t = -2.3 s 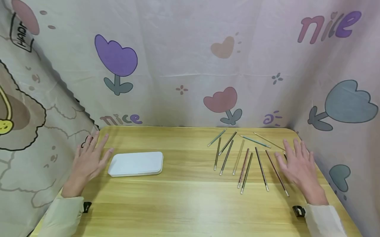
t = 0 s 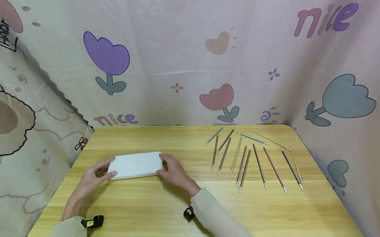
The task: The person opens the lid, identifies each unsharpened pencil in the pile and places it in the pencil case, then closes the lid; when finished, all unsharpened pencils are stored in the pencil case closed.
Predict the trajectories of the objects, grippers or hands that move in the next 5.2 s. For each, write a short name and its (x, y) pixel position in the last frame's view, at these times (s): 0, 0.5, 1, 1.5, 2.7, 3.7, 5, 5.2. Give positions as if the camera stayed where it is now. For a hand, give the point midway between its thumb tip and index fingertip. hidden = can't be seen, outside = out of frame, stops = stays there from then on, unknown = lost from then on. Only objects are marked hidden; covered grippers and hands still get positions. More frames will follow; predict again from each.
white plastic pencil case: (135, 165) (151, 166) (172, 165) (184, 161) (189, 159) (187, 154) stops
left hand: (108, 166) (125, 168) (148, 166) (164, 161) (169, 160) (164, 161) stops
right hand: (154, 164) (168, 168) (192, 166) (202, 161) (200, 158) (209, 136) (206, 141) (207, 141)

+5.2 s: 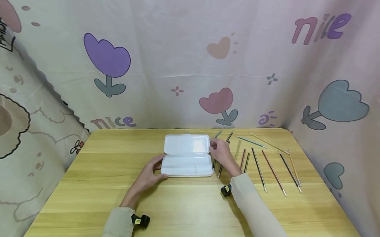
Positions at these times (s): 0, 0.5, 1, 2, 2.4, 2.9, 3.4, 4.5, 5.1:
red striped pencil: (274, 173) (274, 173) (273, 173) (272, 172) (273, 171) (264, 162) (247, 156) (199, 151) (187, 160)
right hand: (207, 143) (216, 142) (240, 149) (268, 167) (268, 166) (261, 160) (247, 159) (206, 156) (192, 161)

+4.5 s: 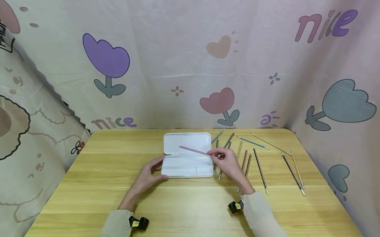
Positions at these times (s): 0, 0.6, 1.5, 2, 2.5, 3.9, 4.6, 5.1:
red striped pencil: (200, 152) (187, 162) (187, 165) stops
dark blue striped pencil: (261, 171) (261, 171) (261, 171) (261, 171) (261, 171) (245, 155) (218, 154) (196, 157)
right hand: (206, 157) (192, 162) (199, 160) (226, 157) (255, 156) (249, 161) (226, 158) (204, 157)

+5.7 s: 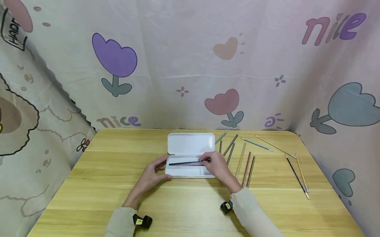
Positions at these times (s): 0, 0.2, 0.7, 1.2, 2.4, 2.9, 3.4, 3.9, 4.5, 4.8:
dark green striped pencil: (250, 176) (250, 176) (250, 176) (250, 176) (263, 176) (246, 165) (223, 158) (197, 159) (191, 160) (191, 161)
right hand: (197, 163) (196, 162) (210, 160) (239, 166) (260, 175) (244, 168) (226, 164) (204, 159) (197, 161) (197, 160)

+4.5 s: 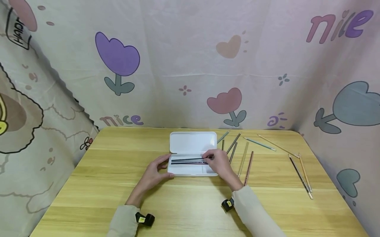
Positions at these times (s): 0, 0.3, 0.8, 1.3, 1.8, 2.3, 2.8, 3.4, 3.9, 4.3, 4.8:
red striped pencil: (248, 170) (248, 170) (248, 170) (248, 170) (248, 170) (255, 172) (260, 172) (253, 157) (237, 153) (222, 154) (209, 157)
right hand: (200, 160) (199, 159) (205, 158) (221, 161) (242, 166) (249, 172) (257, 172) (255, 162) (244, 161) (230, 158) (217, 159)

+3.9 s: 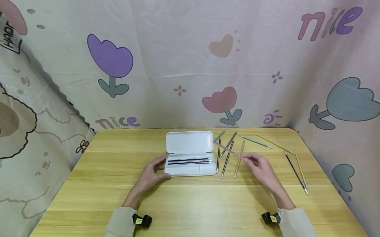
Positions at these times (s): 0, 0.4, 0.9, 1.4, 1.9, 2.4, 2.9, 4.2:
red striped pencil: (232, 152) (218, 153) (205, 157) (194, 159) (190, 159) stops
right hand: (240, 159) (226, 157) (213, 158) (204, 158) (199, 158) (199, 156) (214, 157) (246, 163)

